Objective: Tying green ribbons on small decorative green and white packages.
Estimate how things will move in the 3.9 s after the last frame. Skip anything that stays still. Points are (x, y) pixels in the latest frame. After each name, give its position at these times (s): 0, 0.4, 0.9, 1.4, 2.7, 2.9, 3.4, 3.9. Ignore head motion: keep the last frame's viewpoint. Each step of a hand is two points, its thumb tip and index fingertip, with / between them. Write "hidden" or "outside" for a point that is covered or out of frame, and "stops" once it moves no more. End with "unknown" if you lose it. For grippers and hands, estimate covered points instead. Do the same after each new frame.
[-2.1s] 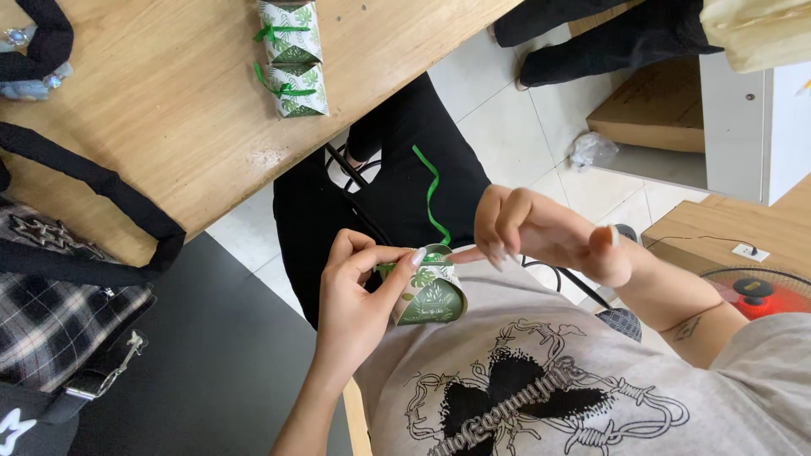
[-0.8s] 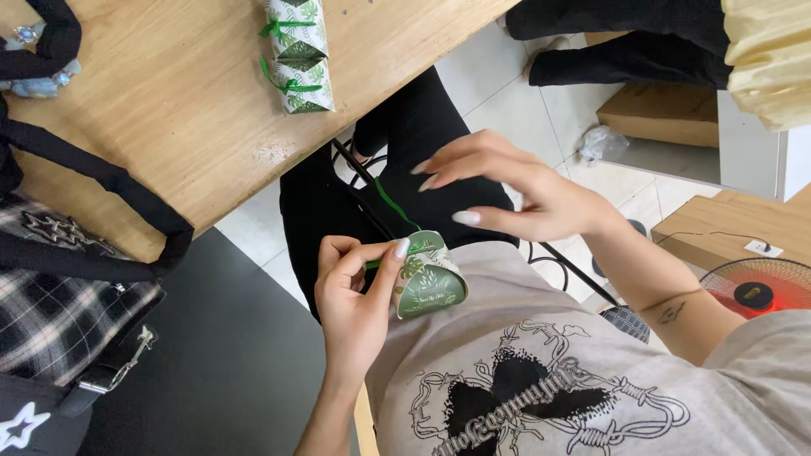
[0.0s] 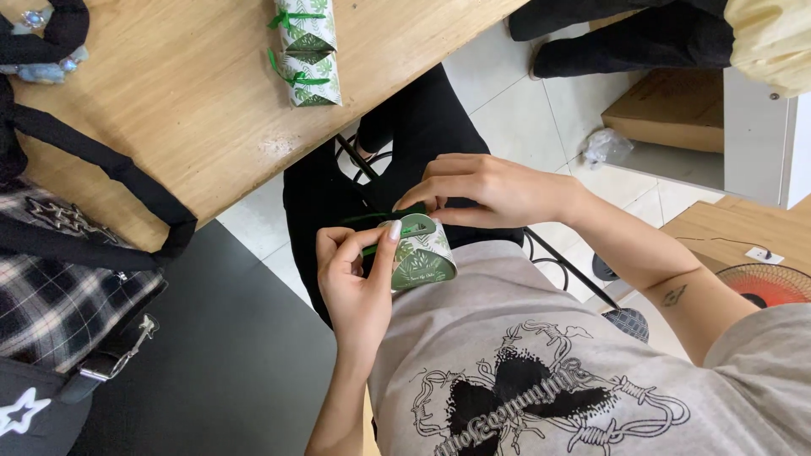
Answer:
small green and white gift box: (421, 253) (421, 249) (421, 246) (424, 244) (432, 249) (429, 244) (432, 240) (435, 237)
green ribbon: (395, 215) (390, 203) (387, 201) (411, 216) (400, 202) (428, 240) (513, 290) (322, 216)
left hand: (393, 232)/(391, 229) (393, 224)/(389, 224) (397, 221)/(394, 218) (398, 218)/(395, 216) (407, 222)/(402, 218) (406, 218)/(401, 213) (411, 208)/(402, 206) (417, 204)/(406, 205)
right hand: (434, 224)/(410, 209) (432, 214)/(427, 206) (437, 210)/(415, 204) (436, 214)/(422, 217) (425, 237)/(422, 187) (445, 262)/(428, 201) (579, 370)/(492, 325) (562, 91)/(559, 84)

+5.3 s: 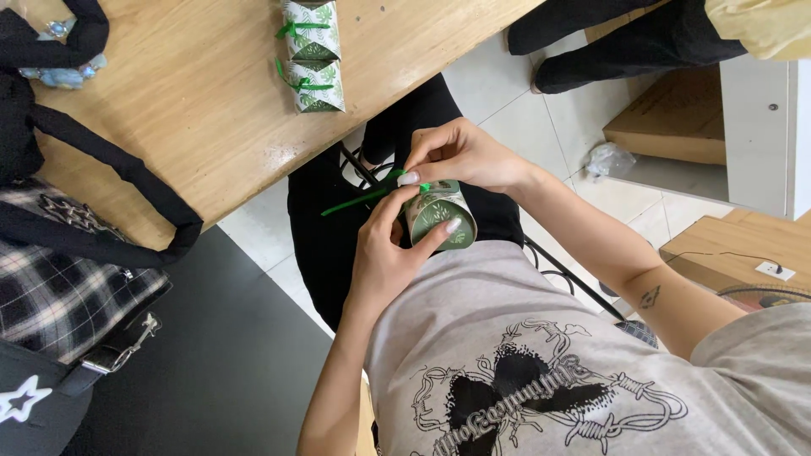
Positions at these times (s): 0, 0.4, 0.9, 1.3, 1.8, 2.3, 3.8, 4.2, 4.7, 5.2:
green ribbon: (392, 181) (400, 162) (424, 164) (434, 161) (448, 156) (463, 176) (437, 170) (439, 175) (496, 193) (403, 181)
left hand: (449, 224)/(417, 185) (451, 232)/(423, 195) (421, 201)/(423, 201) (428, 197)/(426, 193) (431, 196)/(431, 192) (435, 196)/(432, 198) stops
right hand: (414, 177)/(406, 174) (416, 173)/(417, 177) (433, 184)/(441, 186) (438, 183)/(449, 184) (458, 170)/(467, 178) (481, 199)/(492, 202) (542, 243)/(481, 210) (547, 214)/(484, 196) (666, 72)/(589, 132) (482, 155)/(460, 182)

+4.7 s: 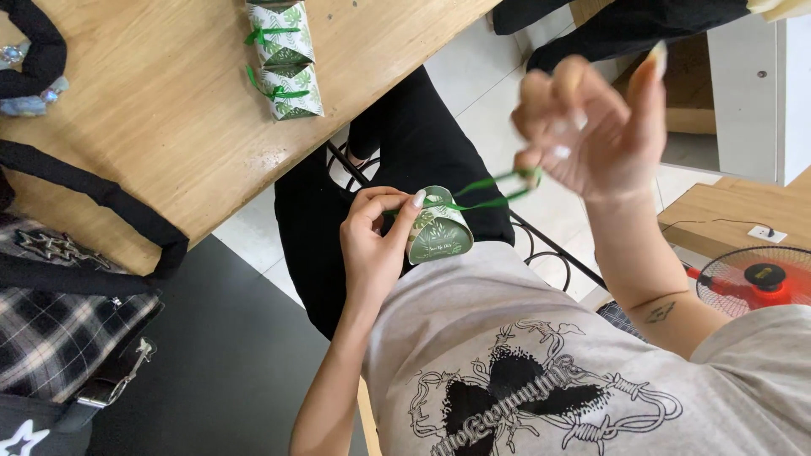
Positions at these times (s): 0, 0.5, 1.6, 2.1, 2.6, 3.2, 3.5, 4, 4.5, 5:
small green and white gift box: (438, 229) (441, 232) (448, 232) (454, 230) stops
green ribbon: (484, 194) (390, 184) (429, 176) (383, 175) (417, 191) (401, 214) (399, 185) (436, 166) (440, 176) (429, 184)
left hand: (418, 198)/(413, 201) (420, 201)/(416, 203) (421, 203)/(421, 205) (427, 207)/(423, 202) (430, 210)/(425, 204) (430, 215)/(424, 200) (434, 209)/(426, 197) (429, 206)/(425, 202) (432, 205)/(430, 205) (436, 205)/(431, 202)
right hand: (655, 61)/(577, 127) (468, 154)/(449, 181) (437, 165)/(430, 171) (424, 171)/(421, 175) (422, 180)/(423, 184) (424, 181)/(432, 188) (422, 179)/(428, 187) (464, 161)/(456, 170) (550, 147)/(520, 168) (549, 216)/(494, 210)

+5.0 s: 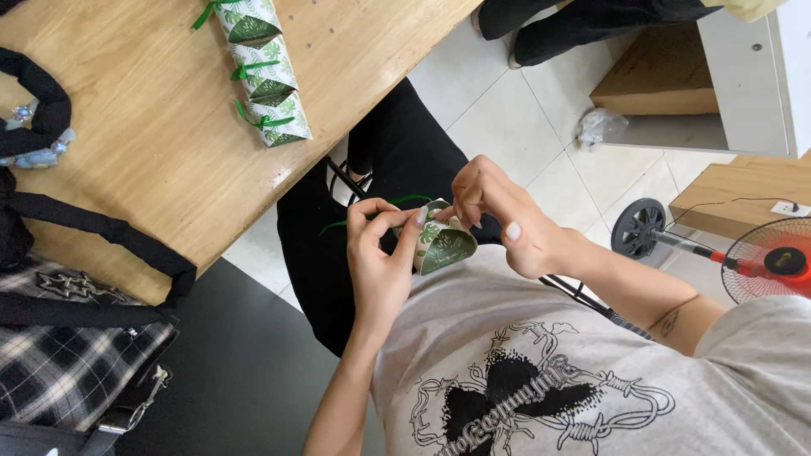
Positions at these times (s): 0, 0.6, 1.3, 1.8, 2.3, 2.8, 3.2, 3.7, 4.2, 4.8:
green ribbon: (412, 198) (428, 226) (429, 225) (431, 223) (524, 211) (437, 214) (428, 212) (450, 191) (451, 209) (438, 191)
right hand: (518, 223)/(474, 219) (532, 203)/(483, 217) (527, 201)/(475, 219) (525, 253)/(474, 227) (659, 74)/(646, 92) (449, 203)/(428, 205) (449, 220)/(431, 217) (446, 216)/(431, 221) (446, 188)/(434, 191) (451, 225)/(453, 201)

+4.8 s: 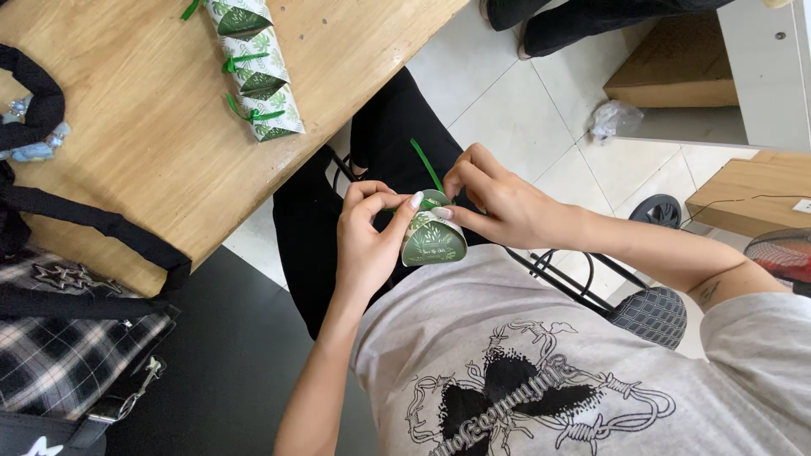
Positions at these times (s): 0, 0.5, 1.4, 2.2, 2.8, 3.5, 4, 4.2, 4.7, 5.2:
green ribbon: (435, 181) (447, 190) (428, 184) (421, 199) (430, 195) (456, 174) (416, 185) (417, 182) (424, 193) (483, 178)
right hand: (447, 215)/(450, 191) (458, 194)/(468, 197) (430, 174)/(421, 169) (422, 187)/(414, 182) (434, 199)/(447, 192) (457, 149)/(454, 147) (541, 184)/(467, 202) (547, 187)/(464, 208) (528, 163)/(457, 199) (691, 7)/(625, 74)

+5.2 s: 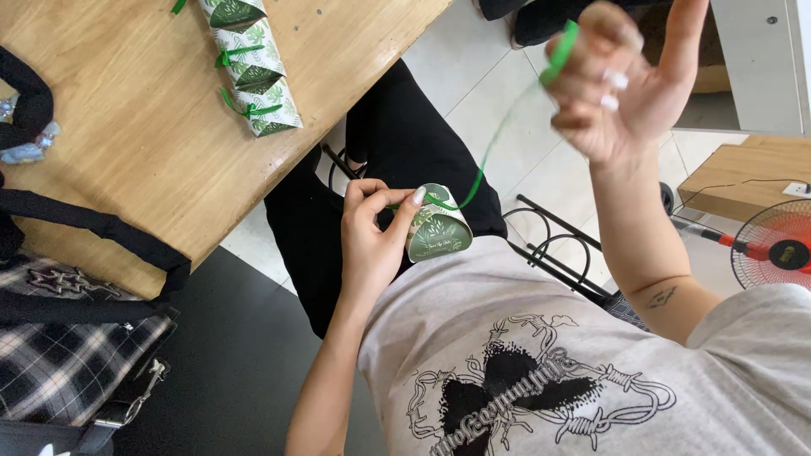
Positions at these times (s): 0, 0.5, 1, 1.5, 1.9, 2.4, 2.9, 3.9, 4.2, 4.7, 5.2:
small green and white gift box: (438, 227) (438, 231) (438, 229) (442, 232) (442, 233) (447, 248) (457, 269) hidden hidden hidden hidden
green ribbon: (482, 171) (416, 188) (430, 162) (415, 172) (414, 170) (411, 194) (415, 249) outside outside hidden hidden
left hand: (418, 197)/(414, 196) (419, 199)/(413, 197) (419, 200)/(415, 194) (425, 209)/(419, 200) (422, 209)/(411, 179) (431, 221)/(426, 211) (442, 241)/(437, 237) unknown
right hand: outside/(623, 63) (431, 186)/(415, 184) (437, 170)/(428, 170) (428, 178)/(421, 179) (428, 190)/(430, 189) (424, 202)/(424, 202) (448, 129)/(447, 99) unknown

